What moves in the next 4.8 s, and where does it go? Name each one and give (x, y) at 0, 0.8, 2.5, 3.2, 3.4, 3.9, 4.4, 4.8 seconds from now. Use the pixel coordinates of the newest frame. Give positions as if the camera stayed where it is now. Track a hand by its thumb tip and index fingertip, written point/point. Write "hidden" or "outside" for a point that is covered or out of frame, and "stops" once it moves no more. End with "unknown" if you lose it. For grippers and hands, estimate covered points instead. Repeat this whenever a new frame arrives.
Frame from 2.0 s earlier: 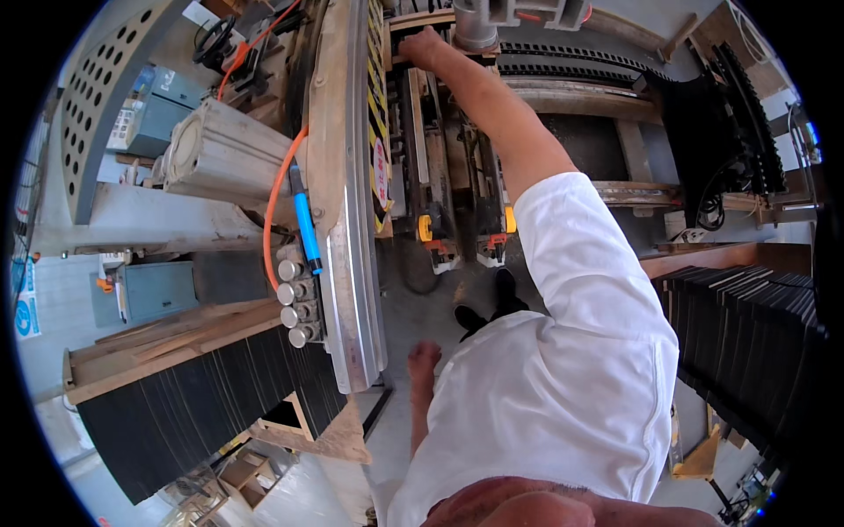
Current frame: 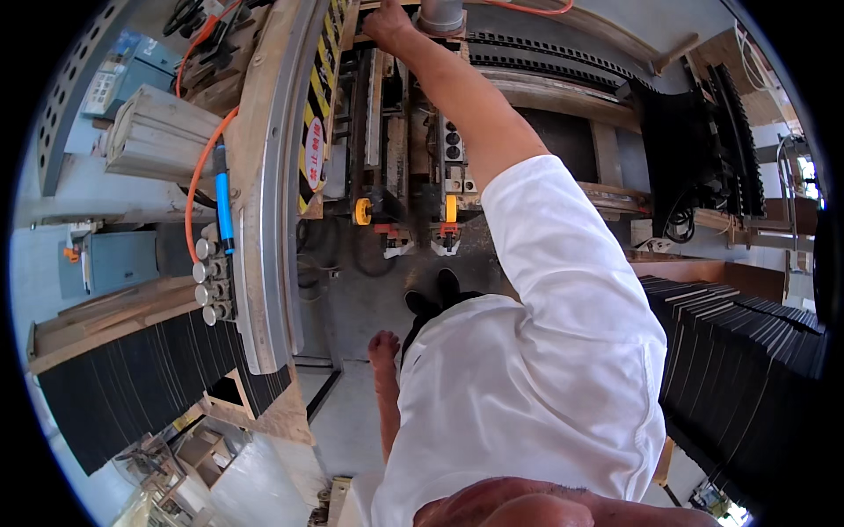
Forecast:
small wooden frame with black edges: (411, 22) (395, 13) hidden (393, 24) (393, 24) (393, 24) (404, 38) (409, 116)
small wooden frame with black edges: hidden hidden hidden (551, 187) (561, 205) (576, 218) (560, 179) (426, 110)
left hand: (387, 333)/(389, 330) (389, 337)/(392, 336) (412, 306)/(410, 307) (410, 312)/(411, 306) (419, 267)/(421, 257) (393, 54)/(411, 66) (391, 52)/(397, 59) (406, 155)/(404, 136)
right hand: (373, 40)/(369, 35) (392, 33)/(384, 28) unknown

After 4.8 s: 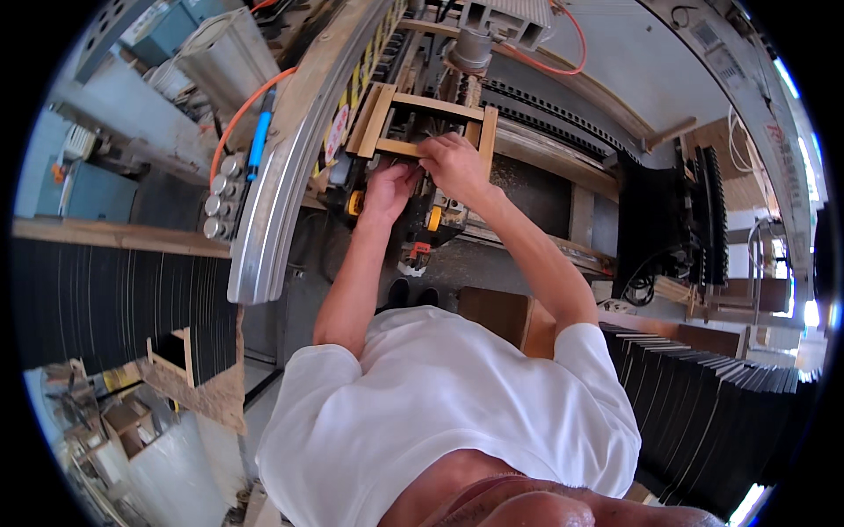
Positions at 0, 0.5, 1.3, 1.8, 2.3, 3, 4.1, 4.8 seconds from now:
small wooden frame with black edges: (417, 130) (414, 131) (405, 149) (378, 252) (325, 286) (324, 279) (310, 309) (173, 381)
small wooden frame with black edges: (434, 128) (426, 128) (424, 113) (420, 86) (429, 54) (424, 49) (429, 38) (392, 70)
left hand: (404, 165)/(407, 148) (403, 156)/(405, 143) (403, 166)/(405, 159) (367, 284)/(370, 266) (317, 318)/(319, 305) (322, 304)/(324, 297) (322, 325)/(320, 317) (178, 406)/(175, 396)
right hand: (425, 162)/(425, 149) (420, 156)/(422, 143) (423, 133)/(421, 122) (414, 106)/(410, 95) (418, 68)/(415, 61) (416, 61)/(408, 58) (423, 55)/(420, 53) (398, 102)/(403, 97)

